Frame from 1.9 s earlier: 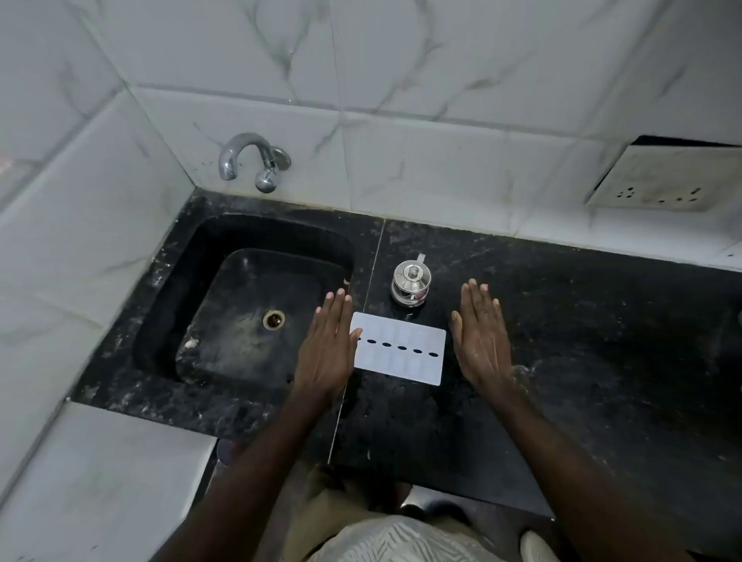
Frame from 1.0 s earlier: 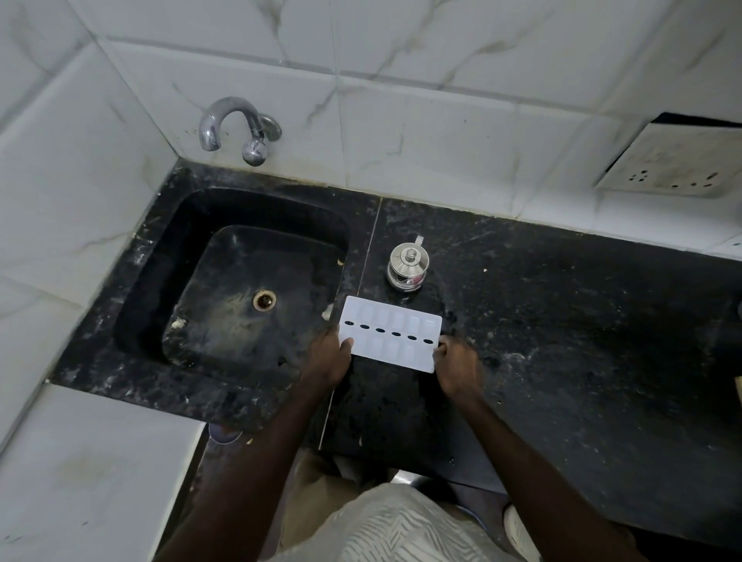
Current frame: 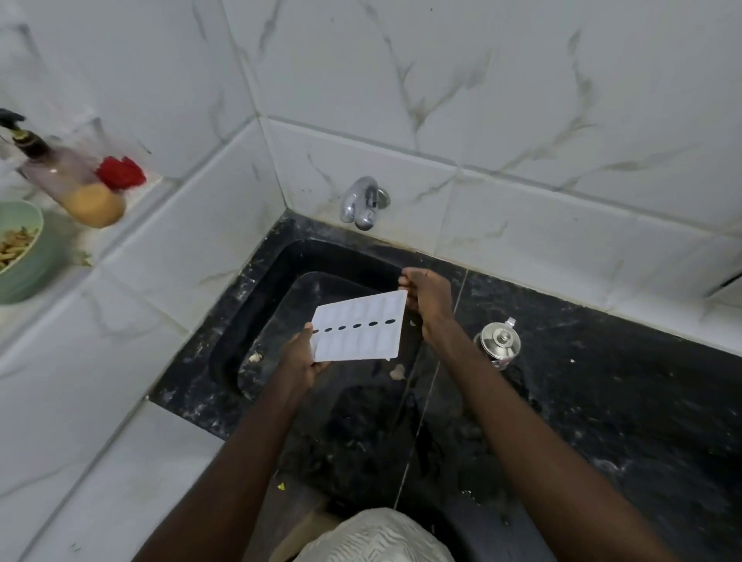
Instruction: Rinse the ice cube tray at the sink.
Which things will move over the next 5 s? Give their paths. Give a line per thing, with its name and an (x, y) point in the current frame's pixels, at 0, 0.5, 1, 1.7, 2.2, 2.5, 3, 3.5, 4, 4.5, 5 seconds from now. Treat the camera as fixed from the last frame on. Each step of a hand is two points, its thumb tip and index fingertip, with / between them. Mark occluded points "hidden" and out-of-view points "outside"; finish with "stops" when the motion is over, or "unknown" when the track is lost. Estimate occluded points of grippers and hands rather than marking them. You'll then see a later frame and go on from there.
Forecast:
white ice cube tray: (359, 327) (340, 323) (366, 321) (373, 311) (372, 308) (368, 320) (371, 318) (361, 322) (359, 318) (360, 303) (354, 303)
left hand: (315, 326)/(324, 332) (301, 311)/(310, 319) (328, 304)/(336, 312) (339, 296)/(344, 300) (336, 292)/(341, 297) (331, 296)/(337, 301) (333, 291)/(340, 297) (321, 296)/(325, 303) (325, 290)/(329, 297) (328, 281)/(331, 284) (321, 286)/(323, 289)
right hand: (408, 277)/(400, 282) (356, 216)/(355, 216) (363, 217)/(360, 219) (363, 217)/(366, 224) (371, 223)/(370, 236) (354, 284)/(349, 286) (341, 284)/(341, 290) (335, 300)/(337, 293) (342, 297)/(343, 296) (342, 278)/(350, 278) (336, 291)/(342, 288)

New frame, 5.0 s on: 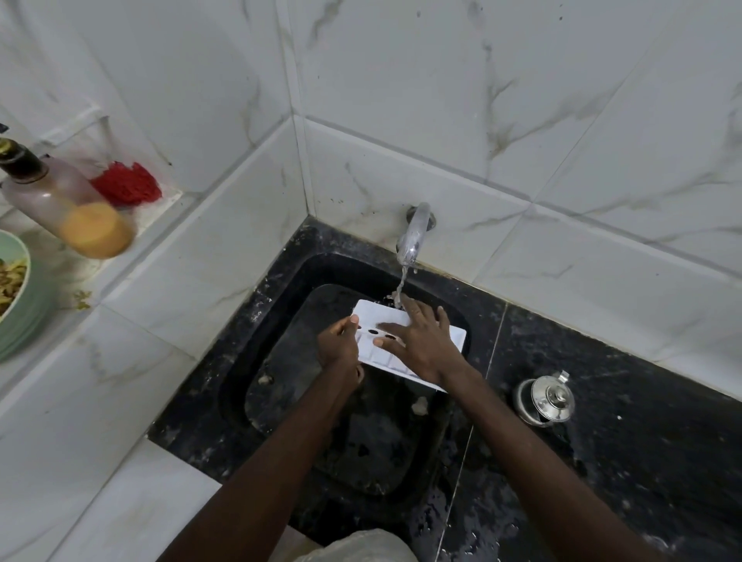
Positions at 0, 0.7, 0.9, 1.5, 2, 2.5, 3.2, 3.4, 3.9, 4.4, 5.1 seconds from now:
white ice cube tray: (394, 345) (393, 340) (391, 346) (378, 351) (369, 337) (367, 329) (356, 335) (358, 330) (338, 345) (351, 334) (350, 330)
left hand: (354, 320)/(355, 322) (354, 321)/(356, 323) (350, 325)/(350, 328) (358, 329)/(360, 339) (354, 322)/(352, 329) (353, 318)/(350, 322) (335, 322)/(333, 325) (342, 322)/(336, 325) (316, 330)/(312, 333) (333, 323)/(330, 325) (331, 320)/(330, 319)
right hand: (378, 335)/(380, 326) (381, 339)/(391, 329) (393, 336)/(393, 329) (404, 340)/(399, 332) (387, 336)/(389, 334) (377, 334)/(383, 324) (385, 338)/(385, 337) (379, 335)/(387, 330) (390, 339)/(391, 334) (386, 343)/(387, 339) (386, 342)/(390, 340)

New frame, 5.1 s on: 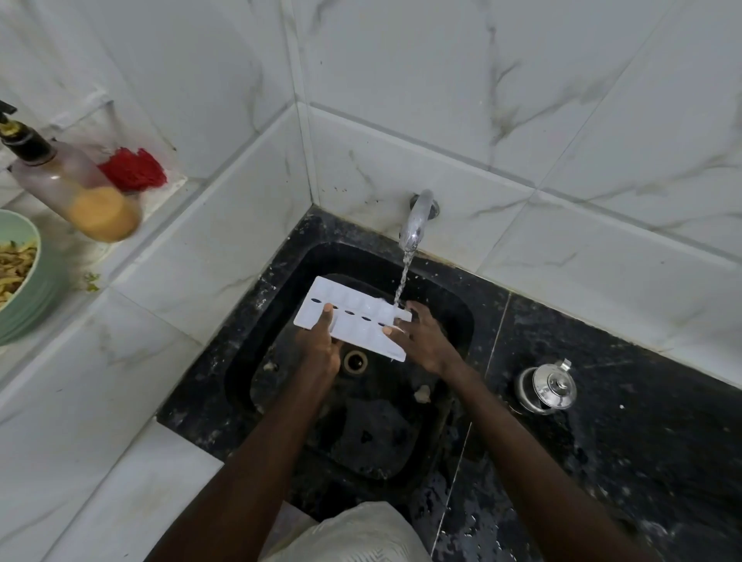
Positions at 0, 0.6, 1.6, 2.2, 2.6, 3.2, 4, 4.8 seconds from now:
white ice cube tray: (352, 317) (350, 312) (384, 365) (385, 361) (375, 355) (384, 360) (389, 353) (376, 348)
left hand: (334, 307)/(333, 306) (277, 294)/(319, 300) (373, 340)/(376, 336) (376, 341)/(375, 331) (361, 340)/(360, 330) (371, 346)/(374, 332) (374, 341)/(373, 329) (364, 336)/(362, 331)
right hand: (388, 329)/(392, 328) (388, 354)/(388, 339) (393, 324)/(390, 308) (405, 335)/(380, 310) (404, 329)/(389, 305) (404, 346)/(388, 324) (412, 344)/(386, 323) (421, 349)/(398, 327)

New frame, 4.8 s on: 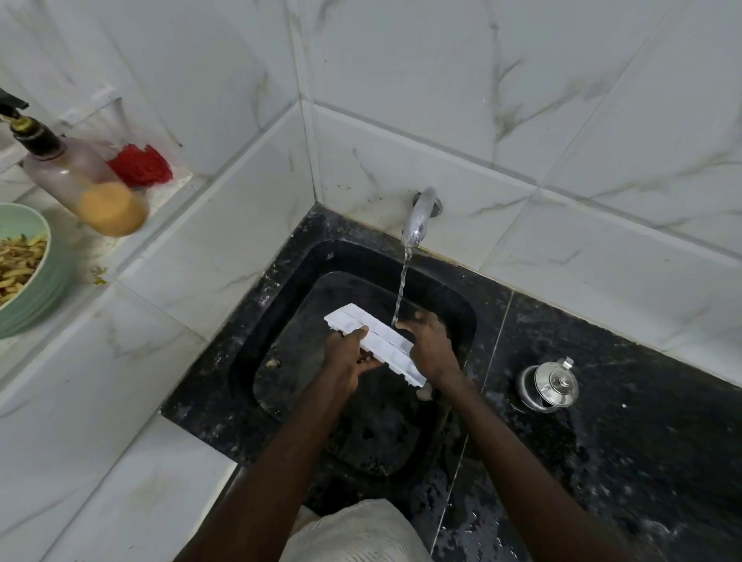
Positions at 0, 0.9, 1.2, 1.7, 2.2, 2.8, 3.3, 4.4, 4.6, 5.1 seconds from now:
white ice cube tray: (378, 344) (376, 337) (377, 338) (366, 335) (375, 332) (363, 325) (351, 332) (354, 318) (353, 315) (345, 313)
left hand: (366, 332)/(364, 327) (366, 330)/(364, 325) (366, 332)/(364, 325) (361, 327)/(355, 322) (364, 333)/(360, 325) (347, 327)/(340, 321) (366, 339)/(345, 327) (367, 336)/(343, 315) (366, 332)/(344, 311) (364, 330)/(343, 313)
right hand: (423, 346)/(400, 324) (410, 344)/(383, 323) (412, 343)/(383, 324) (421, 354)/(398, 331) (421, 344)/(397, 323) (425, 343)/(403, 313) (415, 357)/(395, 339) (398, 347)/(393, 326) (391, 347)/(383, 324) (420, 341)/(402, 319)

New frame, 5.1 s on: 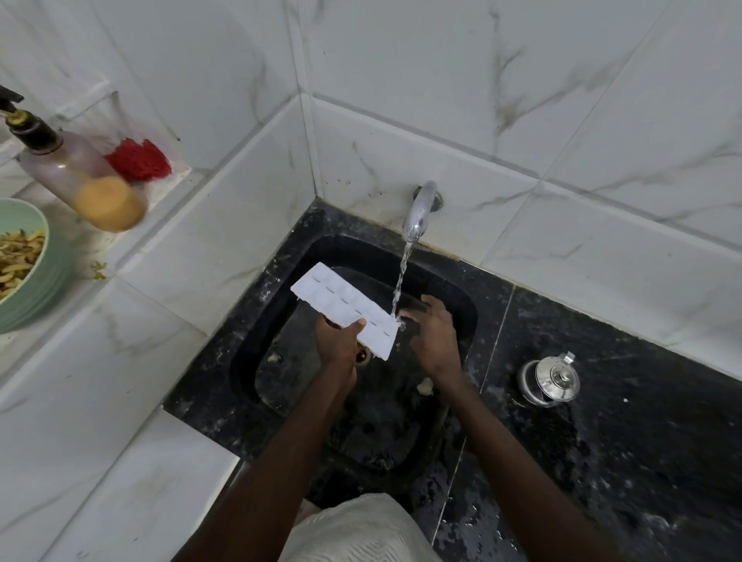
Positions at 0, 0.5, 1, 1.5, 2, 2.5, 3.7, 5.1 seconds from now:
white ice cube tray: (345, 308) (351, 305) (343, 304) (342, 309) (348, 315) (366, 321) (377, 325) (379, 336)
left hand: (365, 325)/(344, 307) (371, 328)/(352, 307) (361, 326)/(341, 306) (355, 329)/(336, 309) (337, 314)/(321, 307) (353, 317)/(344, 308) (365, 318)/(365, 308) (373, 328)/(367, 338)
right hand: (420, 336)/(403, 314) (402, 352)/(393, 323) (410, 354)/(387, 321) (409, 347)/(399, 320) (405, 343)/(406, 310) (397, 326)/(397, 302) (380, 324)/(382, 299) (408, 361)/(403, 356)

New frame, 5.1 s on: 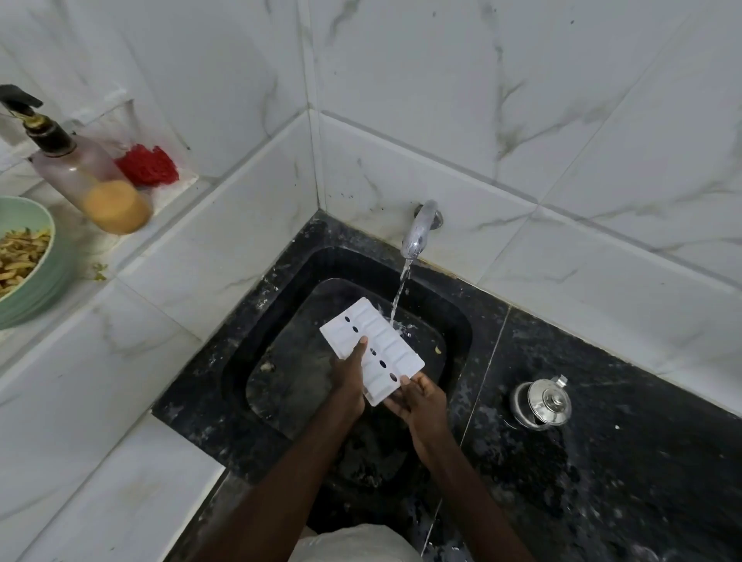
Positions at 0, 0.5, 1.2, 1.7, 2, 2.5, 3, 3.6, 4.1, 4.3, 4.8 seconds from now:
white ice cube tray: (373, 350) (366, 341) (374, 337) (368, 338) (389, 344) (392, 348) (398, 348) (392, 349) (364, 333) (377, 335) (392, 354)
left hand: (368, 342)/(361, 351) (361, 336)/(350, 332) (368, 330)/(361, 323) (364, 331)/(355, 324) (385, 335)/(373, 322) (385, 333)/(371, 322) (382, 331)/(374, 319) (377, 336)/(372, 331) (357, 329)/(349, 323) (377, 334)/(366, 326) (391, 353)/(384, 342)
right hand: (402, 376)/(397, 372) (400, 357)/(403, 340) (379, 306)/(379, 289) (395, 345)/(398, 329) (396, 304)/(405, 285) (388, 310)/(383, 298) (388, 308)/(387, 282) (391, 326)/(381, 307) (403, 385)/(387, 371) (419, 356)/(411, 340) (390, 331)/(392, 304)

